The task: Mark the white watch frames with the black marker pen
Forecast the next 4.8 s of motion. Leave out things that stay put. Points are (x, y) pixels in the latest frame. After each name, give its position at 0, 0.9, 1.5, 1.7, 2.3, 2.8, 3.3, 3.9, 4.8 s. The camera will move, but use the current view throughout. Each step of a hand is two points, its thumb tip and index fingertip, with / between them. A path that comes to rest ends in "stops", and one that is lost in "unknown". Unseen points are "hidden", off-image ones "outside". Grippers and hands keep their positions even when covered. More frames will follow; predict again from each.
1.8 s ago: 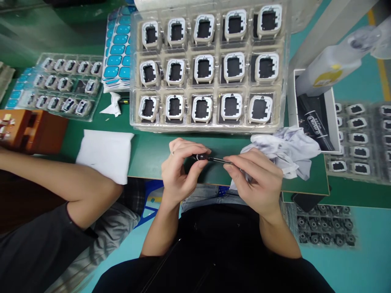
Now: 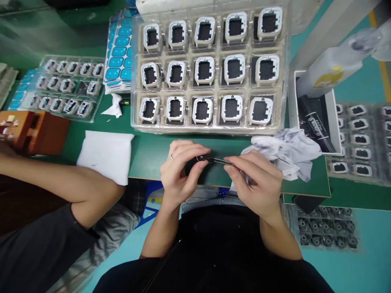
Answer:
left hand: (206, 160)/(210, 152) (210, 159)/(206, 156) (210, 159)/(207, 156) (208, 163)/(210, 149) (207, 158)/(208, 155) (208, 158)/(204, 156) (208, 158)/(202, 158) (209, 157)/(205, 155) (206, 162)/(212, 149)

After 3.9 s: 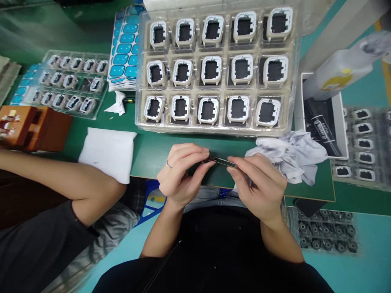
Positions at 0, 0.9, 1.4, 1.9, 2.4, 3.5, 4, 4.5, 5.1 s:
black marker pen: (197, 165) (203, 162) (203, 162) (203, 162) (206, 162) (198, 166) (198, 165) (200, 167) (202, 167)
left hand: (213, 158)/(210, 156) (211, 163)/(217, 150) (210, 163)/(218, 151) (210, 163)/(216, 152) (209, 162)/(217, 155) (212, 161)/(214, 156) (213, 160)/(212, 156) (213, 158)/(210, 158) (213, 158)/(207, 162)

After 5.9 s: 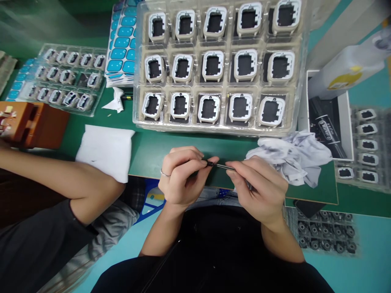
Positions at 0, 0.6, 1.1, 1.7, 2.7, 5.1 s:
black marker pen: (204, 164) (206, 166) (205, 166) (206, 166) (204, 166) (289, 206)
metal tweezers: (230, 168) (230, 169) (233, 169) (233, 168) (333, 119) (314, 127)
white watch frame: (155, 68) (155, 68) (155, 68) (155, 68) (155, 68) (148, 62)
left hand: (214, 155)/(206, 164) (214, 157)/(206, 165) (214, 161)/(211, 161) (215, 162)/(214, 157) (211, 160)/(215, 156) (153, 65)/(149, 48)
right hand: (229, 170)/(226, 168) (229, 172)/(226, 167) (231, 172)/(228, 167) (231, 171)/(228, 169) (334, 133)/(328, 116) (270, 194)/(281, 187)

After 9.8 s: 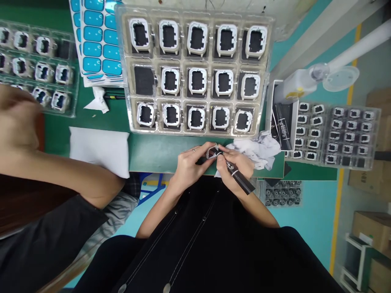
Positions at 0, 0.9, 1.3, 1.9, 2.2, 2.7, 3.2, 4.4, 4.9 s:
black marker pen: (236, 173) (238, 174) (238, 173) (238, 172) (237, 172) (238, 172) (238, 173) (246, 176) (247, 174)
left hand: (214, 157)/(216, 145) (214, 157)/(216, 145) (214, 156)/(217, 145) (215, 158)/(215, 144) (214, 158)/(215, 145) (215, 158)/(216, 145) (215, 158)/(216, 145) (220, 166)/(215, 146) (219, 166)/(214, 147)
right hand: (219, 155)/(218, 160) (220, 156)/(219, 159) (220, 155)/(220, 159) (219, 155)/(219, 159) (218, 155)/(218, 159) (219, 155)/(219, 159) (220, 155)/(220, 159) (227, 161)/(231, 164) (229, 162)/(234, 163)

